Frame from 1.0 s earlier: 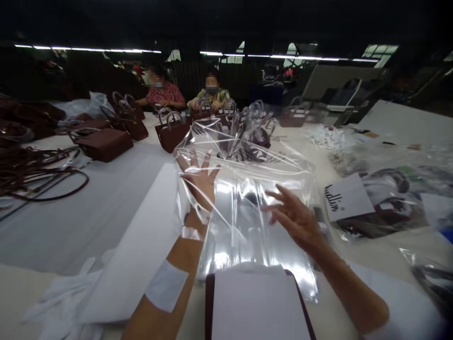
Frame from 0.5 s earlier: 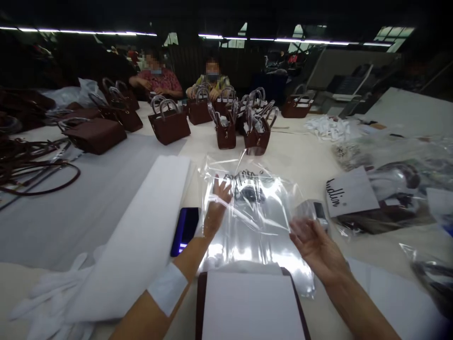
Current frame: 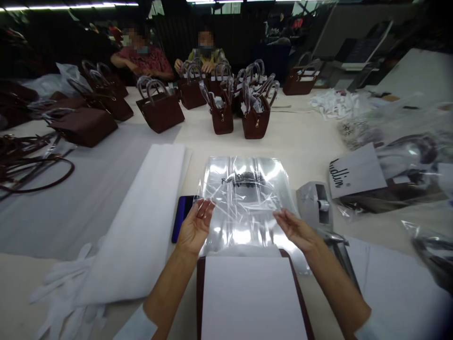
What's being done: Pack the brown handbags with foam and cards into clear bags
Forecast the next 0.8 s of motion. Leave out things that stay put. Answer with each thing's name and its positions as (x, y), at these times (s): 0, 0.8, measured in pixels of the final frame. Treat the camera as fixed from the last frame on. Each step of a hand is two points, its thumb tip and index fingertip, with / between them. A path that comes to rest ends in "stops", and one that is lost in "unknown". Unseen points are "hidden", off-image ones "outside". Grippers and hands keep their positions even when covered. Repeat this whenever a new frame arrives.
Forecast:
clear plastic bag with black logo: (245, 196) (255, 197)
left hand: (198, 203)/(202, 198) (189, 264)/(194, 256)
right hand: (284, 209)/(285, 208) (300, 258)/(284, 242)

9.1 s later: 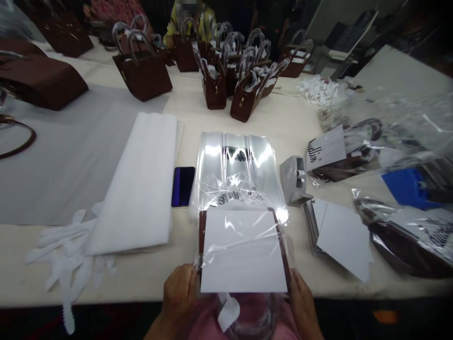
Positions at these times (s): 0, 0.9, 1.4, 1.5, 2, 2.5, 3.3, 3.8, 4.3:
clear plastic bag with black logo: (242, 241) (268, 183) (275, 192) (279, 197) (288, 182) (259, 195) (241, 220) (240, 250) (239, 260)
brown handbag with white foam and card: (243, 252) (261, 192) (269, 196) (274, 200) (278, 187) (257, 200) (239, 221) (238, 255) (236, 268)
left hand: (193, 273)/(197, 276) (179, 53)/(182, 87) (217, 210)/(222, 219) (226, 198)/(230, 210) (232, 149)/(226, 157) (220, 162)/(217, 166) (248, 203)/(239, 199) (286, 208)/(276, 221) (255, 217)/(242, 220)
right hand: (288, 274)/(280, 273) (365, 158)/(387, 168) (358, 169)/(368, 182) (355, 166)/(367, 177) (367, 168)/(383, 184) (316, 171)/(325, 177) (262, 185)/(259, 182) unknown

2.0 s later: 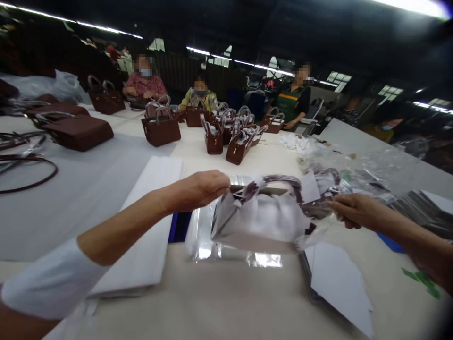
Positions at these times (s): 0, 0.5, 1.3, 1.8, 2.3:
clear plastic bag with black logo: (268, 215) (250, 228) (233, 246) (233, 273) (232, 285)
brown handbag with white foam and card: (260, 219) (248, 232) (232, 247) (231, 278) (229, 293)
left hand: (227, 191)/(223, 196) (219, 199)/(216, 202) (238, 228)/(232, 226) (262, 231)/(257, 242) (243, 240)/(234, 243)
right hand: (323, 206)/(337, 219) (292, 208)/(300, 213) (249, 217)/(248, 215) unknown

